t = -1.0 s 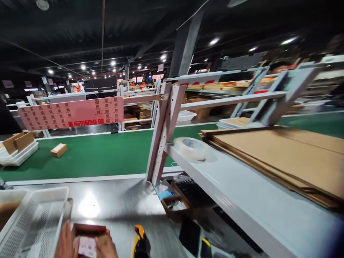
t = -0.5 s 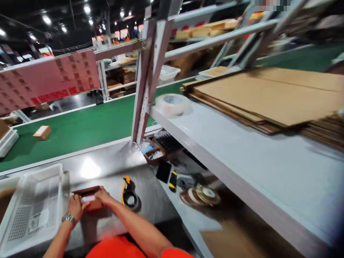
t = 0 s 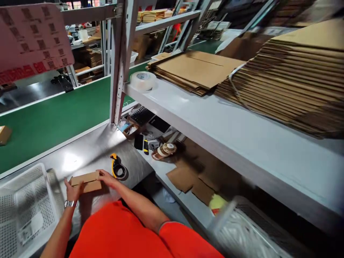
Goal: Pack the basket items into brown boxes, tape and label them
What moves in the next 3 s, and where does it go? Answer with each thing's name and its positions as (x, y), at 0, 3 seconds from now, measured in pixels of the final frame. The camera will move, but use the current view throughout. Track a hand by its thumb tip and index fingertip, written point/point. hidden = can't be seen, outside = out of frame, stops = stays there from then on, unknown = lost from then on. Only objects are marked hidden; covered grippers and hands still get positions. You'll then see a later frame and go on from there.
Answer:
small brown cardboard box: (86, 183) (97, 188)
left hand: (82, 180)/(68, 174) (91, 193)/(93, 174)

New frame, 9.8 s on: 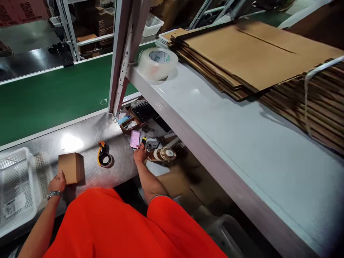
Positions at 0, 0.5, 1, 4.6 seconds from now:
white shipping label: (15, 205) (15, 205) (15, 205) (39, 190)
right hand: (137, 151)/(139, 143) (136, 152)/(136, 145) (137, 152)/(136, 145) (64, 192)/(65, 181)

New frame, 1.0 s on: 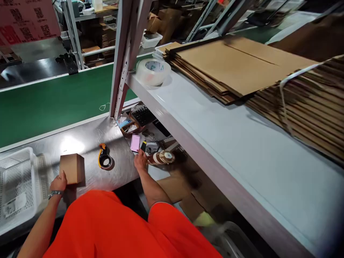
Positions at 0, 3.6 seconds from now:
white shipping label: (15, 205) (40, 189)
left hand: (63, 171)/(63, 179) (44, 188)/(50, 187)
right hand: (137, 155)/(136, 149) (64, 191)/(65, 181)

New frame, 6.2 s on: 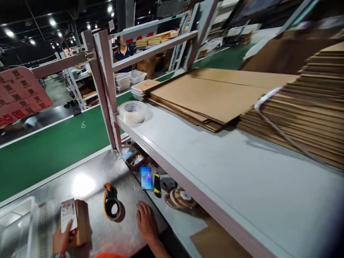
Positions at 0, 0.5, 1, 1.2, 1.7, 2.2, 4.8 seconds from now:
white shipping label: hidden (79, 212) (101, 221) (95, 227) (72, 223) (66, 241) (78, 254)
right hand: (138, 208)/(134, 205) (136, 207)/(135, 205) (102, 226)/(99, 228) (101, 231)/(100, 234) (77, 250)/(82, 242) outside (72, 257)/(84, 253)

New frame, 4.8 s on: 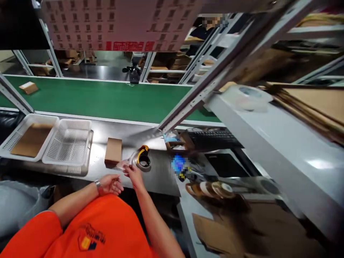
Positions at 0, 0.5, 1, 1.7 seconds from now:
white shipping label: (124, 166) (114, 147) (119, 153) (115, 152)

